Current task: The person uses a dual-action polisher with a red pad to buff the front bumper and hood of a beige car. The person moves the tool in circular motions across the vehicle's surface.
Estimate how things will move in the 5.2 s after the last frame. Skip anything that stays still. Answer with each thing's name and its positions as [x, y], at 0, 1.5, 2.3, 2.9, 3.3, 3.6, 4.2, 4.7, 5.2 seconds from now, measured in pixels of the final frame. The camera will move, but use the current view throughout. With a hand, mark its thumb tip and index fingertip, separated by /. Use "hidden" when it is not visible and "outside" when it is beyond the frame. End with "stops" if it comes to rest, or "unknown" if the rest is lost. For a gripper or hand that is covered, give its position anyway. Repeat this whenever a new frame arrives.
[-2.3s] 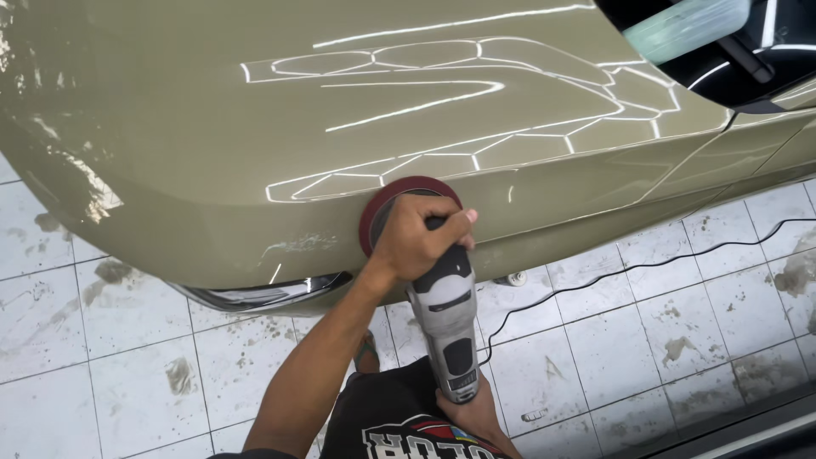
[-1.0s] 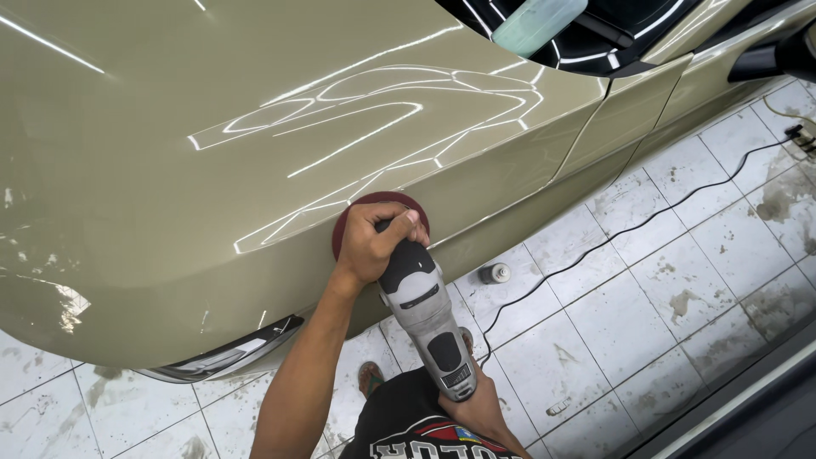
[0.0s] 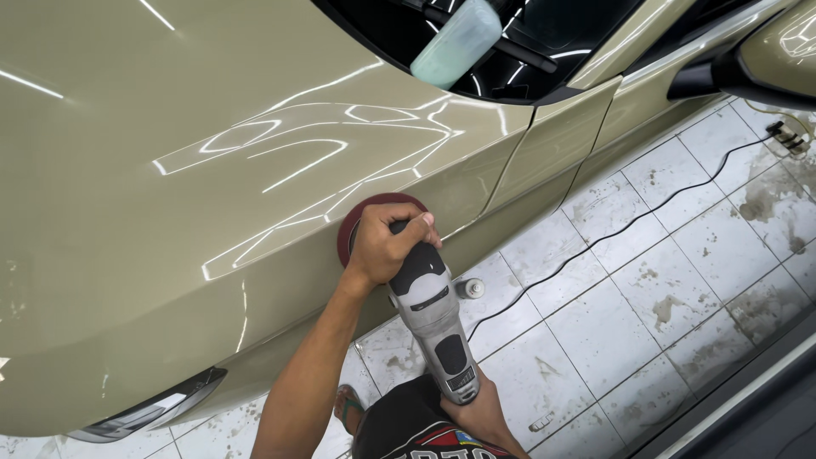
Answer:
grey polisher with red pad: [425, 293] [336, 338] [194, 408] [329, 342] [437, 292] [433, 299] [244, 390] [133, 441] [247, 384]
left hand: [433, 224]/[430, 252] [311, 282]/[312, 314] [107, 362]/[119, 393] [299, 283]/[306, 312] [460, 223]/[456, 255] [451, 230]/[446, 264] [152, 353]/[168, 388] outside/[12, 444] [174, 336]/[191, 369]
right hand: [446, 404]/[451, 381] [380, 444]/[391, 409] outside [364, 451]/[373, 430] [434, 407]/[443, 403] [435, 414]/[448, 415] outside outside/[282, 458] outside

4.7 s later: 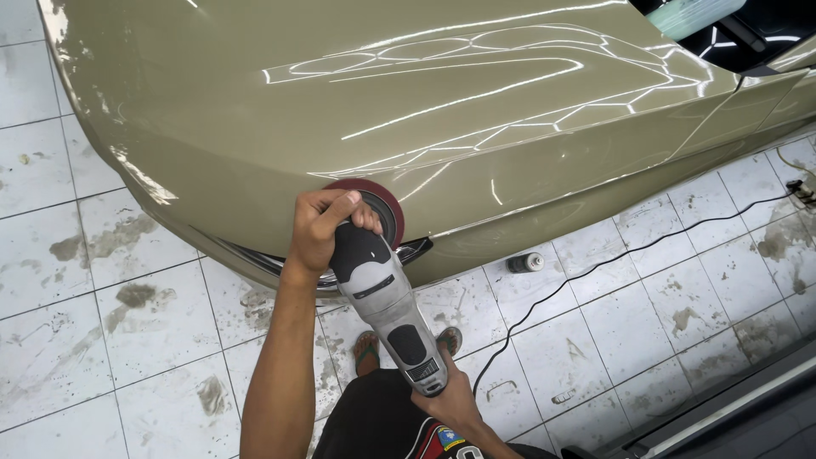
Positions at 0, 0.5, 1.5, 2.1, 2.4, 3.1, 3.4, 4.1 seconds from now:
grey polisher with red pad: [372, 283] [485, 253] [489, 243] [375, 268] [435, 255] [519, 245] [435, 237] [413, 254]
left hand: [362, 202]/[361, 235] [525, 171]/[520, 205] [529, 154]/[526, 192] [361, 180]/[361, 214] [451, 170]/[449, 204] [583, 167]/[568, 200] [455, 139]/[452, 181] [414, 164]/[415, 194]
right hand: [416, 398]/[438, 345] [476, 372]/[479, 357] [471, 364]/[478, 356] [418, 386]/[440, 336] [443, 377]/[446, 352] [474, 364]/[481, 362] [437, 368]/[442, 352] [444, 378]/[452, 354]

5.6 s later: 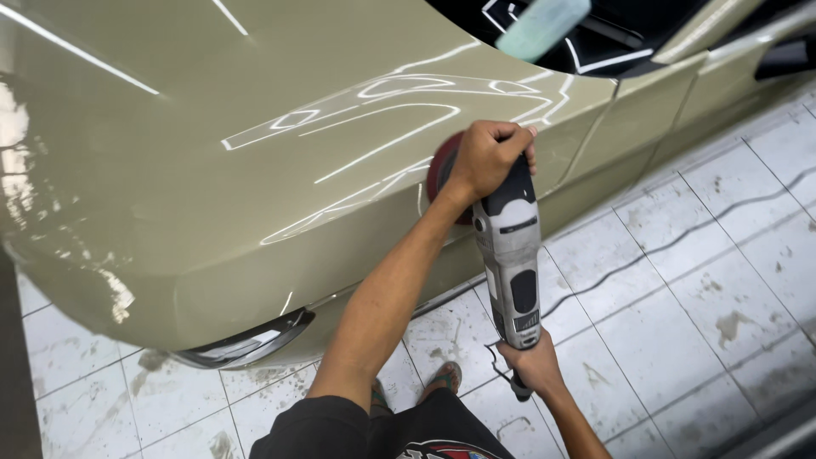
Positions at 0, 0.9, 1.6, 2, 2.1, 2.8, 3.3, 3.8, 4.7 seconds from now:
grey polisher with red pad: [509, 229] [310, 304] [308, 329] [383, 301] [419, 287] [409, 296] [287, 347] [370, 312] [558, 198]
left hand: [537, 136]/[534, 170] [250, 242]/[264, 273] [268, 264]/[274, 292] [369, 230]/[375, 262] [422, 214]/[421, 245] [406, 226]/[407, 257] [246, 282]/[251, 311] [356, 241]/[359, 271] [596, 105]/[596, 131]
right hand: [505, 354]/[520, 357] [384, 406]/[390, 388] [374, 442]/[381, 409] [411, 423]/[420, 401] [430, 411]/[439, 391] [421, 414]/[429, 398] [344, 444]/[359, 416] [402, 427]/[410, 404] [555, 318]/[557, 301]

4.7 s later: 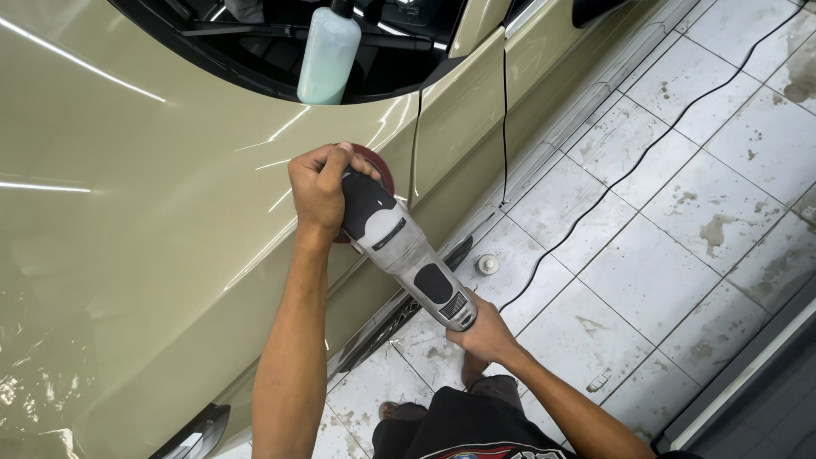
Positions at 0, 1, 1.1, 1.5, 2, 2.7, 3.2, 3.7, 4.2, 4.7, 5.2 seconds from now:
grey polisher with red pad: [389, 236] [359, 306] [347, 321] [252, 402] [254, 414] [365, 319] [260, 408] [325, 355] [416, 268] [298, 328] [199, 425]
left hand: [353, 154]/[369, 178] [321, 243]/[337, 262] [301, 262]/[319, 281] [175, 361]/[196, 378] [174, 377]/[192, 399] [323, 261]/[339, 288] [178, 370]/[195, 396] [256, 304]/[278, 328] [369, 195]/[386, 226] [183, 290]/[216, 314] [44, 425]/[82, 442]
right hand: [449, 339]/[451, 317] [416, 402]/[422, 384] [407, 416]/[413, 397] outside/[358, 438] outside/[364, 440] [416, 421]/[421, 399] outside/[363, 435] [402, 441]/[405, 407] [460, 377]/[474, 378] [396, 409]/[406, 401] outside/[334, 450]

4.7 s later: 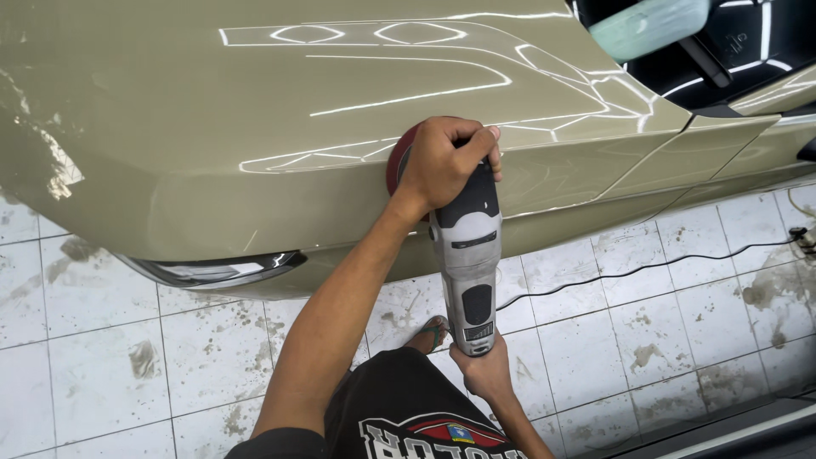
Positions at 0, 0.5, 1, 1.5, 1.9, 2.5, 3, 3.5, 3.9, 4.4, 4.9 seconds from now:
grey polisher with red pad: [468, 236] [321, 261] [229, 270] [317, 256] [423, 243] [537, 245] [442, 270] [273, 281] [255, 279] [406, 264] [394, 268]
left hand: [500, 138]/[498, 181] [263, 163]/[282, 207] [158, 170]/[175, 203] [297, 158]/[305, 189] [452, 152]/[456, 184] [616, 170]/[596, 202] [487, 196]/[472, 232] [220, 198]/[238, 235] [201, 188]/[210, 223] [435, 184]/[425, 215] [421, 192]/[415, 225]
right hand: [453, 354]/[465, 352] [360, 378]/[378, 356] [308, 395]/[329, 366] [346, 385]/[361, 364] [397, 368]/[414, 353] [463, 354]/[471, 368] [402, 381]/[409, 393] [325, 396]/[341, 368] [316, 399]/[332, 369] [381, 387]/[391, 383] [373, 385]/[385, 374]

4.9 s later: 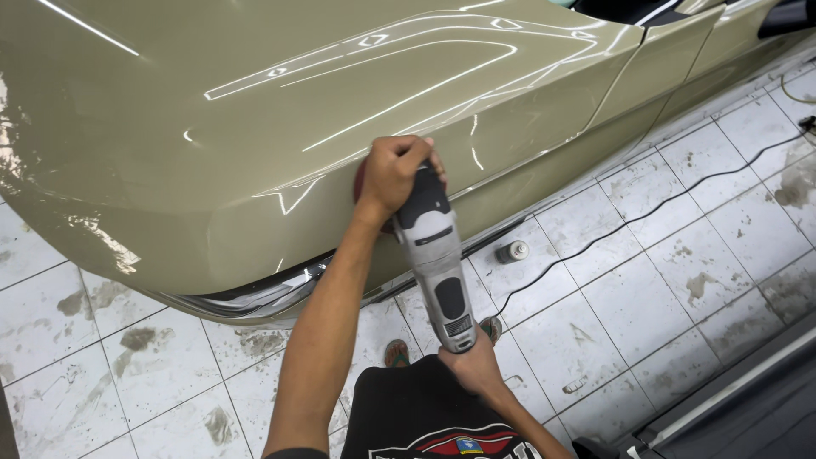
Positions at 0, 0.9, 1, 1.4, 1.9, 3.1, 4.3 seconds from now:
grey polisher with red pad: [430, 236] [374, 262] [387, 257] [436, 236] [471, 220] [386, 250] [332, 274]
left hand: [435, 149]/[438, 180] [351, 179]/[363, 208] [371, 173]/[381, 202] [442, 152]/[448, 184] [488, 134]/[489, 162] [363, 164]/[376, 187] [284, 191]/[298, 220]
right hand: [443, 358]/[451, 345] [416, 374]/[423, 344] [424, 372]/[430, 348] [461, 345]/[453, 340] [475, 337]/[474, 330] [425, 367]/[435, 345] [391, 379]/[402, 349]

